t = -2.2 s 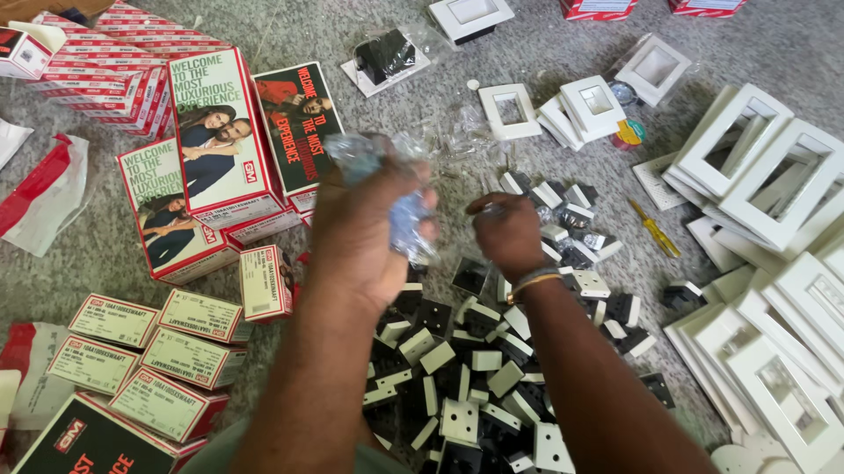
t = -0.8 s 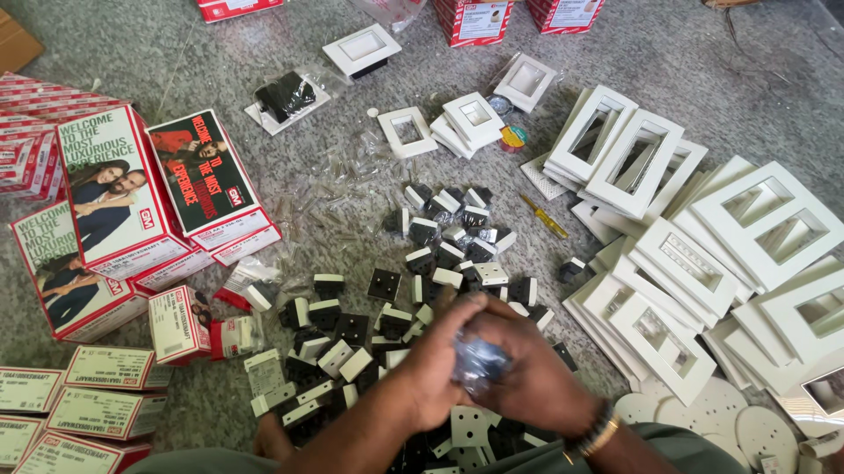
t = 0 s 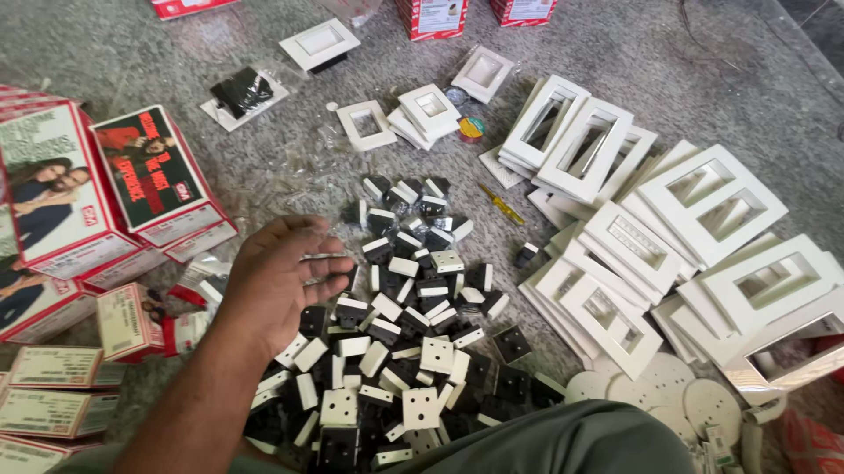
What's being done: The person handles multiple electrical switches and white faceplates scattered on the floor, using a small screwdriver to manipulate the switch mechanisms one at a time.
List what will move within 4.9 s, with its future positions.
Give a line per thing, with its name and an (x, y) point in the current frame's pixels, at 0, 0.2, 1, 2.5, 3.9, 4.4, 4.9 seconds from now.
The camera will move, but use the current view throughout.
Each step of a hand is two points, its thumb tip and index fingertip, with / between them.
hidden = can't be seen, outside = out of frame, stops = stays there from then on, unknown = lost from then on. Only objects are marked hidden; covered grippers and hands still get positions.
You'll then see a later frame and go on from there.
small yellow screwdriver: (502, 205) (502, 205) (502, 205) (456, 241) (406, 256) (426, 245) (438, 238)
black and white switch module: hidden hidden hidden hidden (394, 304) (394, 282) (402, 263)
left hand: (319, 228)/(321, 227) (316, 274)/(322, 268) (310, 242)/(306, 234) (388, 256)/(386, 255) (385, 238)/(377, 245) (386, 229)/(416, 259) (403, 257)/(398, 242)
right hand: (705, 447)/(739, 428) (702, 424)/(721, 393) (482, 239)/(482, 249) (438, 272)/(450, 265) (409, 276)/(400, 274) (405, 269)/(405, 272) (427, 266)/(423, 257)

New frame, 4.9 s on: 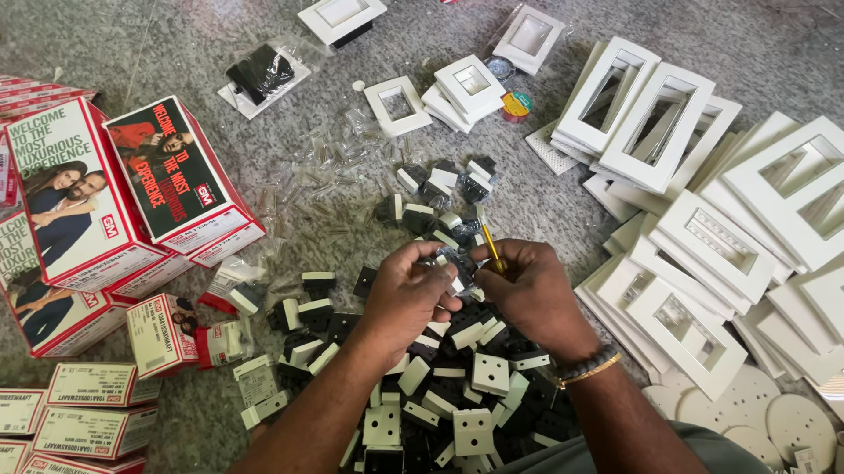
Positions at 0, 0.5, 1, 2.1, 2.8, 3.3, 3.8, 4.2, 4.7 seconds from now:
small yellow screwdriver: (491, 245) (482, 249) (483, 247) (522, 233) hidden hidden (455, 276) (424, 320) (419, 326)
black and white switch module: (450, 274) (448, 273) (434, 269) (451, 291) hidden hidden hidden hidden hidden
black and white switch module: hidden hidden hidden hidden hidden hidden (416, 289) (397, 290) (394, 284)
left hand: (451, 268)/(443, 248) (438, 248)/(462, 264) (467, 280)/(440, 261) (458, 307)/(439, 255) (419, 277)/(408, 249) (420, 275)/(410, 254) (401, 244)/(435, 269) (392, 262)/(408, 261) (384, 250)/(398, 266)
right hand: (478, 277)/(473, 266) (472, 288)/(468, 289) (467, 278)/(464, 286) (521, 258)/(512, 253) (487, 267)/(495, 264) (469, 278)/(490, 257) (465, 303)/(458, 271) (438, 337)/(424, 316) (428, 348)/(416, 332)

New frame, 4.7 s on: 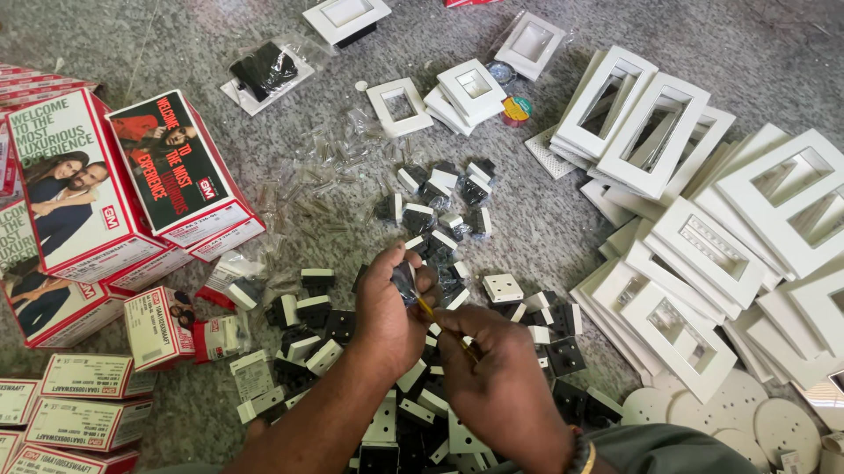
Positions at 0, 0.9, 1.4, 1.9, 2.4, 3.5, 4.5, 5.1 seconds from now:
small yellow screwdriver: (438, 320) (442, 312) (468, 277) (486, 289) (516, 265) (485, 281) (498, 304) (480, 228)
black and white switch module: (406, 280) (414, 276) (458, 303) (460, 321) (474, 280) (432, 245) hidden hidden
black and white switch module: (480, 221) (480, 221) (480, 221) (480, 221) (480, 221) (480, 221) (480, 221) (457, 237)
left hand: (397, 247)/(410, 262) (372, 222)/(426, 253) (438, 253)/(466, 288) (438, 240)/(485, 291) (488, 292)/(478, 283) (420, 239)/(417, 233) (400, 244)/(384, 222) (428, 262)/(422, 248)
right hand: (442, 343)/(430, 327) (460, 337)/(448, 327) (475, 295)/(464, 298) (463, 338)/(461, 310) (499, 296)/(496, 297) (470, 305)/(471, 323) (509, 334)/(521, 343) (478, 257)/(479, 214)

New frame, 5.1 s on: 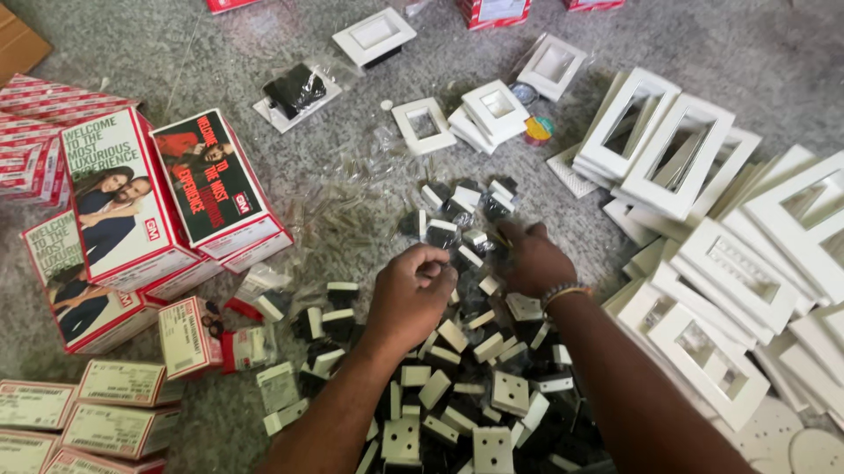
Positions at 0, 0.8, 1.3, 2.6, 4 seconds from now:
small yellow screwdriver: (501, 240) (503, 309) (512, 312) (543, 280) (559, 251)
black and white switch module: (486, 248) (451, 268) (461, 268) (493, 281) (516, 301)
left hand: (452, 272)/(446, 258) (450, 277)/(446, 239) (462, 282)/(460, 247) (491, 302)/(491, 263) (519, 321)/(517, 257)
right hand: (500, 268)/(501, 226) (503, 323)/(493, 300) (511, 323)/(497, 303) (506, 298)/(505, 283) (529, 266)/(529, 275)

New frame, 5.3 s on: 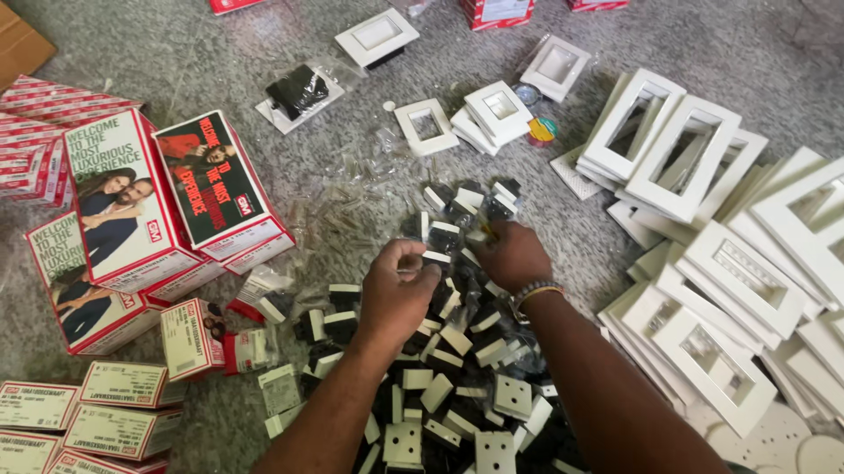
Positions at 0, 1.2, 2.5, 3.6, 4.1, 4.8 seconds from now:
small yellow screwdriver: (489, 230) (490, 301) (543, 268) (526, 306) (465, 248) (514, 304)
black and white switch module: hidden (462, 266) (502, 287) (448, 248) hidden hidden
left hand: (435, 269)/(422, 251) (465, 273)/(457, 277) (512, 306)/(501, 290) (422, 235)/(441, 249) (436, 256)/(428, 250) (455, 274)/(467, 266)
right hand: (474, 244)/(487, 229) (499, 322)/(485, 311) (525, 284)/(522, 288) (525, 329)/(543, 339) (477, 277)/(460, 238) (507, 336)/(493, 305)

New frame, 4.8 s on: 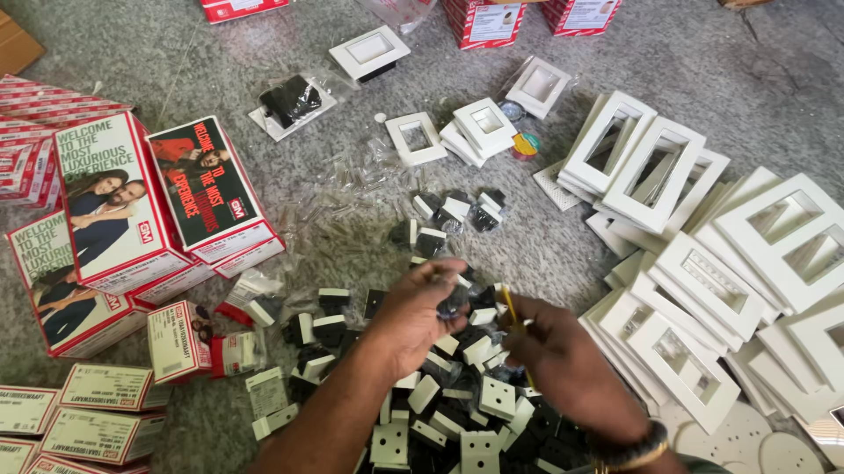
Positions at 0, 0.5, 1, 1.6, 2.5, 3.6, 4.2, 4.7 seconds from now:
small yellow screwdriver: (510, 307) (493, 311) (495, 295) (507, 292) (527, 286) (526, 284) (537, 292) (553, 285)
black and white switch module: (452, 298) (458, 276) (470, 288) (522, 311) (486, 287) (483, 306) (504, 299) (497, 293)
left hand: (453, 278)/(464, 270) (464, 279)/(466, 254) (481, 308)/(470, 262) (506, 318)/(529, 285) (493, 306)/(497, 268) (514, 343)/(498, 284) (495, 319)/(486, 308) (514, 321)/(509, 279)
right hand: (504, 337)/(490, 308) (498, 328)/(488, 314) (509, 304)/(507, 313) (521, 295)/(510, 290) (501, 302)/(503, 285) (496, 315)/(494, 307) (507, 313)/(518, 318) (516, 303)/(526, 306)

